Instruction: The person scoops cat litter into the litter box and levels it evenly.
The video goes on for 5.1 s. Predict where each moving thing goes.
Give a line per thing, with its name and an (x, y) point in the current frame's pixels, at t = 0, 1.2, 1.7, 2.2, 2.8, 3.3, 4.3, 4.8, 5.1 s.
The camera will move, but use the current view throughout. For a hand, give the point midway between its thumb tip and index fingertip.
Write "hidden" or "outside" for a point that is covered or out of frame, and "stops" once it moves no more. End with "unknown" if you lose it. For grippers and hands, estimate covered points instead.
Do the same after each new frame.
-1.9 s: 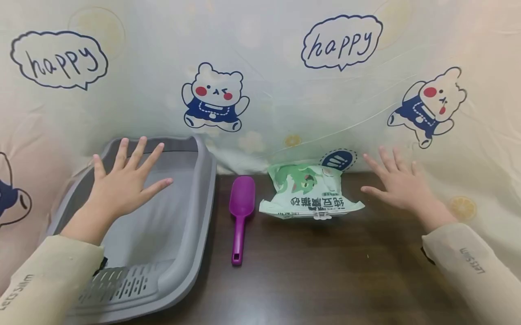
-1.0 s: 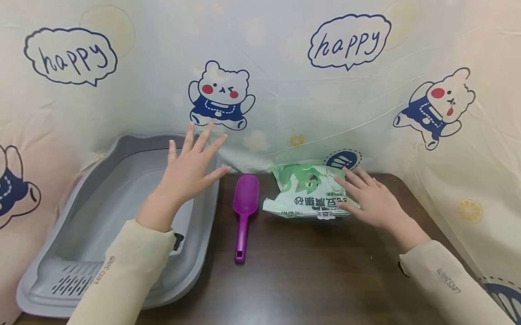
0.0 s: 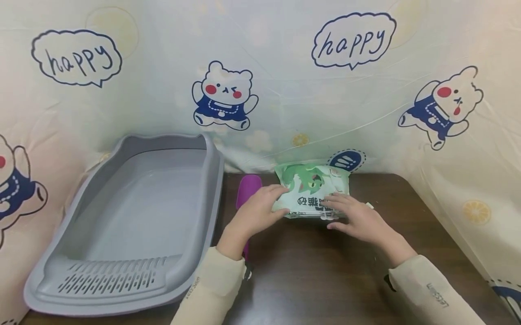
white bag sealing clip: (325, 214) (324, 211) (323, 211) (324, 212) (333, 211) (341, 210) (355, 208) (371, 208) (379, 207)
left hand: (281, 201) (285, 213) stops
right hand: (318, 216) (317, 213) (316, 214) (319, 214) (326, 214) (331, 213) (342, 212) (361, 210) (368, 209)

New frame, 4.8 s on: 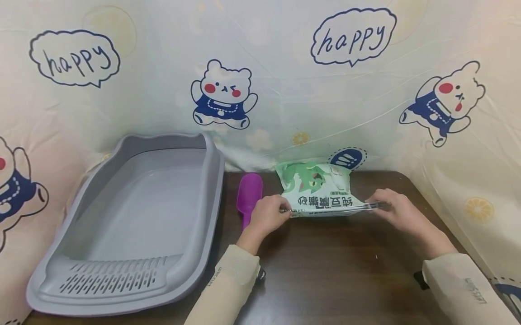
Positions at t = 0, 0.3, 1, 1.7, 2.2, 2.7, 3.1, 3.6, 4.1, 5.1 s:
white bag sealing clip: (372, 206) (376, 204) (392, 205) (406, 214) (392, 228) (383, 233) (379, 232) (377, 231) (382, 232) (382, 232)
left hand: (284, 213) (284, 212) (283, 213) (283, 213) (283, 214) (283, 214) (283, 214) (283, 214) (284, 214) (281, 202)
right hand: (362, 208) (369, 207) (391, 209) (406, 218) (387, 230) (378, 233) (375, 232) (372, 228) (372, 208) (342, 202)

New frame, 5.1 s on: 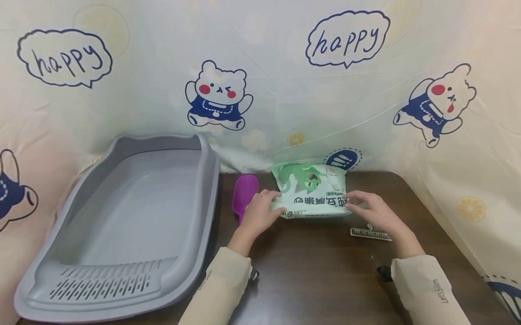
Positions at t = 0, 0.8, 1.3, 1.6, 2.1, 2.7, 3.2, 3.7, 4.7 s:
left hand: (277, 203) (283, 203) (285, 210) (284, 210) (290, 212) (293, 219) (291, 214) (294, 219) (291, 208)
right hand: (337, 203) (336, 210) (337, 221) (339, 224) (332, 228) (331, 230) (329, 219) (331, 223) (337, 219)

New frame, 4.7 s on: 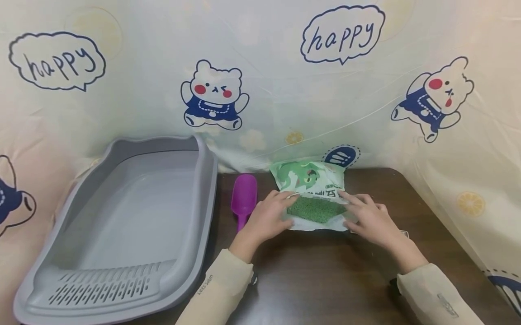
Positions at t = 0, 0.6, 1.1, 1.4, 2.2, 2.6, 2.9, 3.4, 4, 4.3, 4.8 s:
purple plastic scoop: (243, 209) (243, 209) (243, 209) (243, 209) (243, 209) (239, 210) (244, 209) (245, 205) (259, 187) (268, 185) (288, 192)
left hand: (289, 207) (286, 197) (284, 198) (284, 197) (244, 221) (237, 226) (236, 227) (233, 216) (242, 205) (247, 202) (263, 210)
right hand: (336, 217) (330, 205) (324, 202) (327, 206) stops

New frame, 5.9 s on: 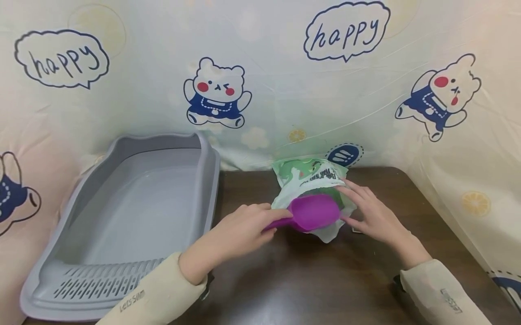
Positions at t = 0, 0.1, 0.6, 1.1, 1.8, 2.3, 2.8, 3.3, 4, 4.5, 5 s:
left hand: (276, 224) (278, 223) (274, 221) (277, 221) (285, 220) (292, 217) (297, 212) (296, 216) (289, 227) (279, 234) (277, 236)

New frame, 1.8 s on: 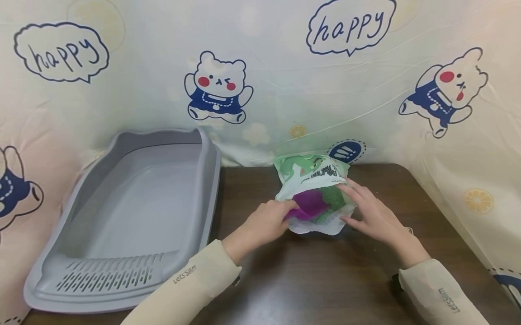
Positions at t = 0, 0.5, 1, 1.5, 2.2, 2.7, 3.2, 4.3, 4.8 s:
purple plastic scoop: (301, 209) (306, 207) (309, 205) (308, 208) (310, 212) (304, 216) (305, 217) (268, 192) (237, 177)
left hand: (286, 216) (293, 213) (298, 208) (297, 212) (290, 222) (280, 229) (277, 232) (239, 210) (207, 197)

